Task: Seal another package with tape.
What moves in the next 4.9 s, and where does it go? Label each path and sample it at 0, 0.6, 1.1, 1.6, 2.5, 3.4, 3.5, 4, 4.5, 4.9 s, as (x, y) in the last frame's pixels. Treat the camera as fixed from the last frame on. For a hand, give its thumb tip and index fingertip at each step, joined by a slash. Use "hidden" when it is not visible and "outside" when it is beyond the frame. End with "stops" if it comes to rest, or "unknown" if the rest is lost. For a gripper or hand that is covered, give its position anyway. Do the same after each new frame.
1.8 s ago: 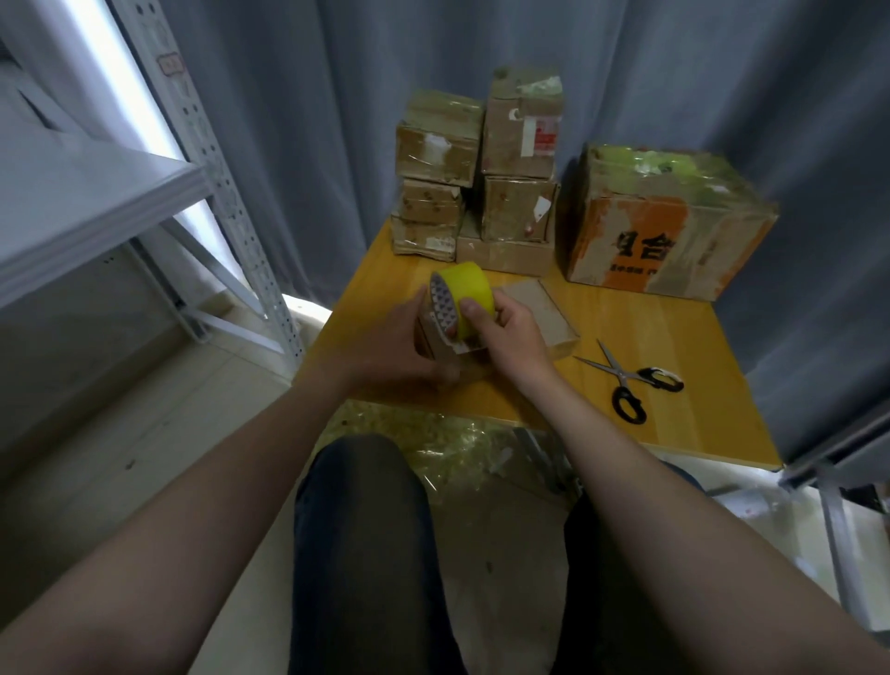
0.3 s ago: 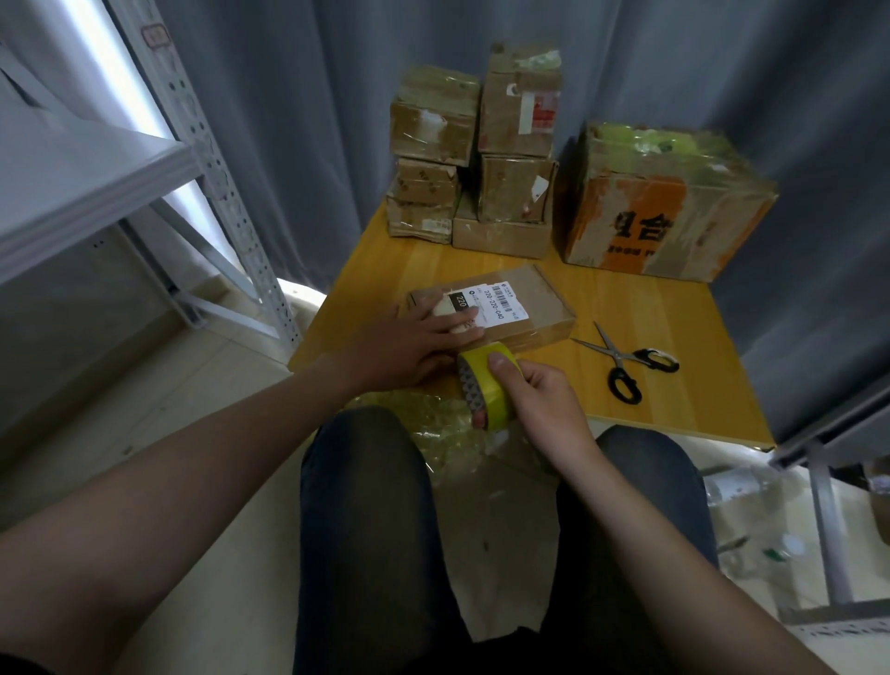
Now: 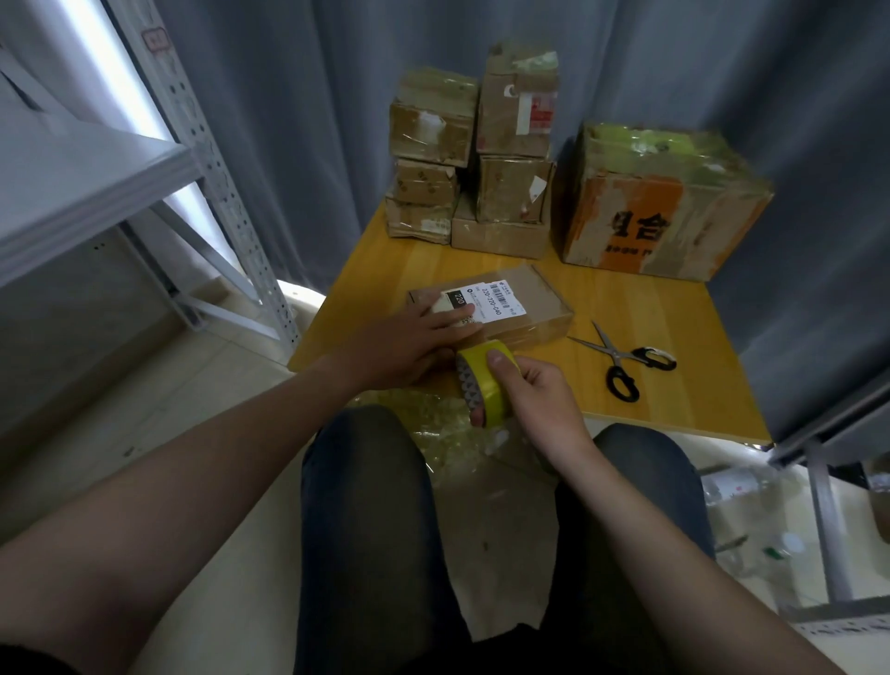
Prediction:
yellow tape roll: (487, 383) (483, 313) (472, 265) (474, 344) (449, 297) (465, 388) (463, 400) (462, 428) (464, 448) (453, 426)
flat cardboard box with shipping label: (489, 309) (504, 270) (488, 265) (484, 273) (479, 287) (487, 318) (489, 328) (494, 339) (508, 342) (517, 341)
left hand: (451, 353)/(478, 321) (436, 275)/(454, 272) (438, 300)/(450, 260) (433, 288)/(446, 231) (425, 316)/(408, 264) (437, 371)/(421, 281) (437, 378)/(425, 287) (434, 387)/(459, 304) (439, 371)/(471, 341) (422, 332)/(432, 304)
right hand: (496, 352)/(480, 388) (492, 303)/(478, 301) (478, 250)/(467, 258) (465, 319)/(460, 335) (457, 304)/(448, 304) (461, 346)/(462, 394) (456, 359)/(465, 411) (453, 389)/(449, 422) (457, 389)/(453, 433) (447, 402)/(442, 407)

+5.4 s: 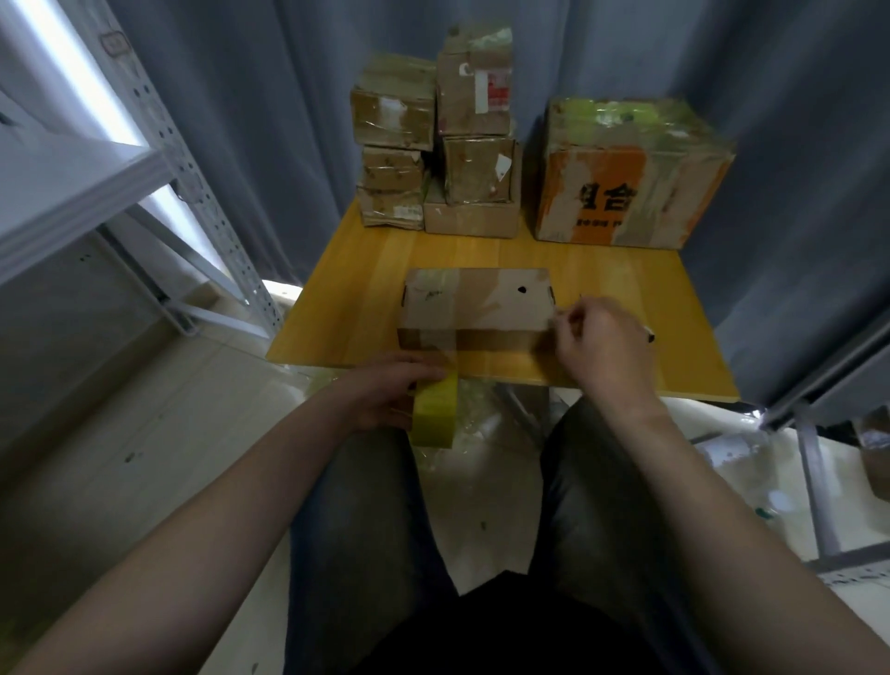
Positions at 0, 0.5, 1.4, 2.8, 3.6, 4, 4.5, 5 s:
yellow tape roll: (434, 411) (433, 416) (434, 432) (385, 277) (385, 287) (354, 270) (438, 322) (488, 389)
flat cardboard box with shipping label: (477, 308) (477, 308) (477, 308) (477, 308) (474, 320) (451, 318) (435, 315) (435, 315)
black-handled scissors: (645, 334) (598, 317) (500, 382) (594, 311) (587, 308) stops
left hand: (446, 372)/(447, 366) (449, 369)/(447, 374) (448, 388)/(449, 390) (392, 237)/(394, 233) (413, 285)/(385, 264) (382, 266)/(357, 246) (448, 294)/(450, 276) (495, 333)/(499, 337)
right hand: (555, 315)/(566, 325) (591, 316)/(598, 338) (498, 397)/(512, 398) (588, 314)/(602, 330) (432, 376)/(409, 302) (396, 351)/(381, 300) (434, 272)/(430, 277) (507, 242)/(506, 250)

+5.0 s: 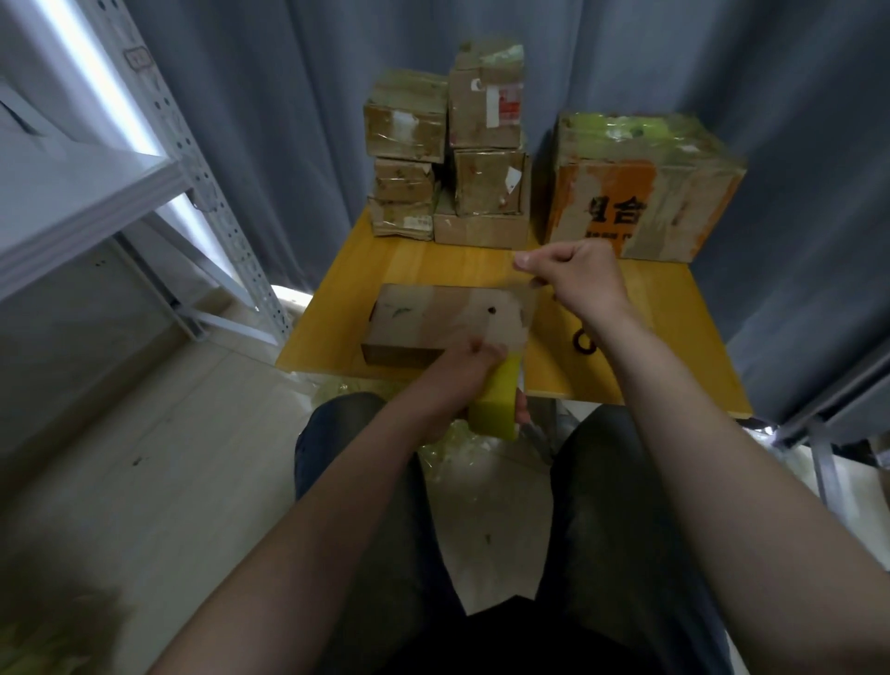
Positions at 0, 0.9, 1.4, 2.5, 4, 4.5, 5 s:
yellow tape roll: (496, 399) (495, 424) (489, 427) (487, 427) (493, 422) (506, 424) (505, 366)
left hand: (505, 343)/(508, 348) (499, 360)/(481, 374) (500, 366)/(465, 321) (501, 365)/(462, 322) (473, 371)/(490, 302) (477, 350)/(487, 315) (475, 282)/(468, 289)
right hand: (518, 253)/(516, 261) (485, 282)/(488, 286) (475, 321)/(476, 283) (483, 335)/(494, 294) (485, 381)/(490, 410) (511, 391)/(496, 415) (505, 350)/(491, 356)

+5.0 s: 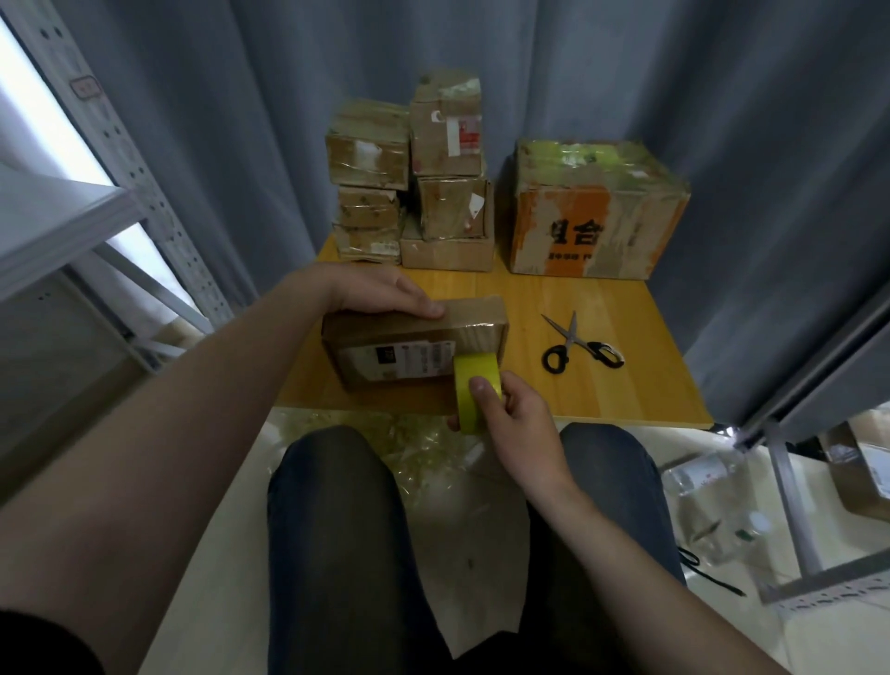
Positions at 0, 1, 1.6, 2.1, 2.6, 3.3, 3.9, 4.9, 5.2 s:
yellow tape roll: (477, 392) (481, 365) (451, 316) (466, 422) (463, 455) (462, 455) (467, 447) (460, 378) (457, 367)
flat cardboard box with shipping label: (414, 344) (406, 360) (407, 357) (409, 362) (412, 363) (410, 364) (415, 367) (400, 350) (396, 349)
left hand: (443, 309)/(437, 315) (442, 317)/(481, 285) (432, 389)/(423, 307) (428, 399)/(421, 314) (423, 412)/(450, 310) (435, 404)/(473, 368) (424, 412)/(467, 343) (429, 324)/(447, 268) (427, 315)/(461, 280)
right hand: (477, 376)/(463, 383) (486, 358)/(472, 358) (448, 311)/(448, 329) (455, 383)/(445, 412) (451, 422)/(448, 444) (458, 424)/(446, 440) (468, 406)/(456, 442) (457, 348)/(444, 360) (453, 339)/(439, 350)

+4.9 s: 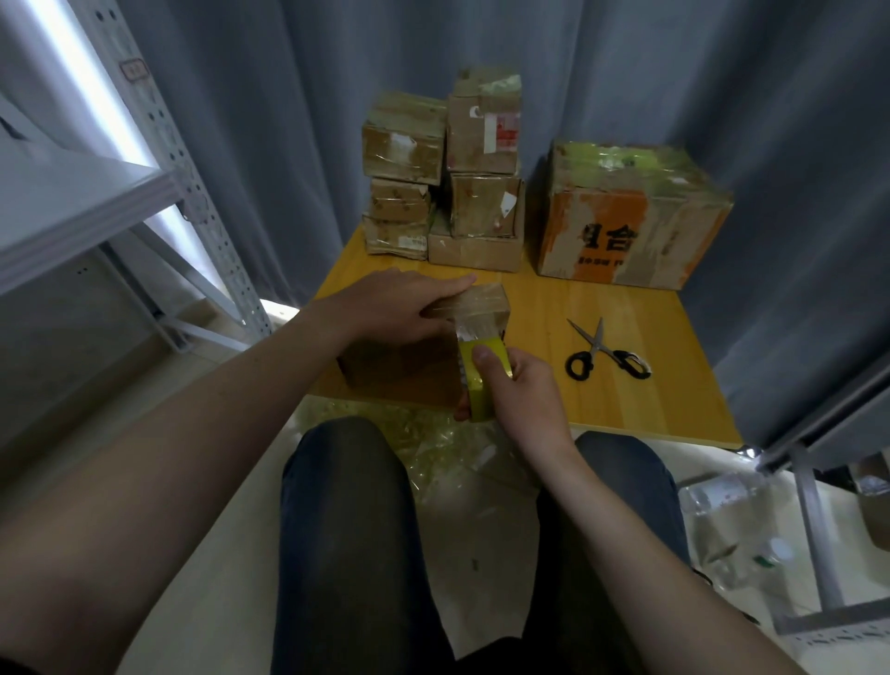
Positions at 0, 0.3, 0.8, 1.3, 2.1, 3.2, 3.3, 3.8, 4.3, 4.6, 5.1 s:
yellow tape roll: (483, 377) (480, 366) (477, 328) (468, 327) (471, 460) (471, 455) (471, 455) (479, 460) (476, 440) (473, 449) (477, 448)
flat cardboard box with shipping label: (423, 345) (419, 344) (411, 355) (417, 358) (424, 365) (422, 364) (422, 364) (418, 365) (426, 336) (428, 334) (437, 340)
left hand: (454, 321)/(475, 266) (453, 312)/(490, 278) (436, 300)/(442, 268) (445, 398)/(442, 326) (433, 407)/(446, 314) (437, 405)/(435, 316) (436, 404)/(429, 314) (493, 435)/(450, 411) (489, 389)/(494, 397) (485, 396)/(493, 412) (481, 395)/(496, 412)
right hand: (482, 347)/(467, 358) (478, 337)/(463, 348) (476, 337)/(470, 331) (471, 294)/(471, 330) (468, 419)/(463, 453) (429, 335)/(448, 307) (435, 351)/(447, 315) (421, 397)/(433, 327) (430, 367)/(443, 303) (430, 365)/(443, 300) (545, 323)/(572, 314)

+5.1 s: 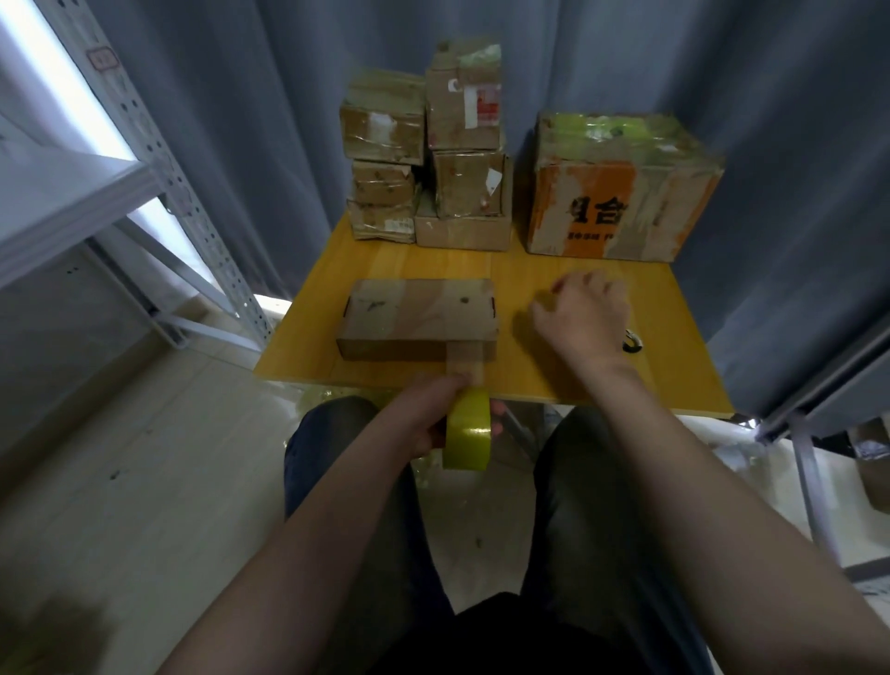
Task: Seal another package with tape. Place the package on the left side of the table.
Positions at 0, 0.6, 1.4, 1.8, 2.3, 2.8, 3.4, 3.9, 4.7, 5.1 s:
yellow tape roll: (469, 429) (457, 429) (455, 436) (451, 439) (434, 455) (431, 336) (404, 303) (402, 306) (300, 98) (325, 106)
flat cardboard box with shipping label: (419, 317) (419, 317) (419, 317) (419, 317) (419, 317) (419, 317) (438, 324) (437, 320) outside (344, 25)
black-handled scissors: (629, 338) (571, 347) (512, 376) (515, 383) (524, 391) (555, 320) (564, 320) (564, 320) (564, 320) hidden
left hand: (469, 376)/(485, 392) (465, 383)/(482, 400) (462, 383)/(472, 394) (459, 388)/(469, 401) (459, 404)/(462, 424) (428, 277)/(441, 288) (381, 249)/(405, 261) (386, 251)/(405, 263) (289, 40)/(304, 58) (307, 56)/(302, 61)
right hand: (533, 301)/(560, 290) (567, 360)/(590, 361) (507, 391)/(521, 393) (514, 404)/(522, 405) (516, 414)/(518, 407) (546, 313)/(564, 316) (462, 368)/(440, 314) (466, 371)/(432, 302) outside (320, 40)/(368, 1)

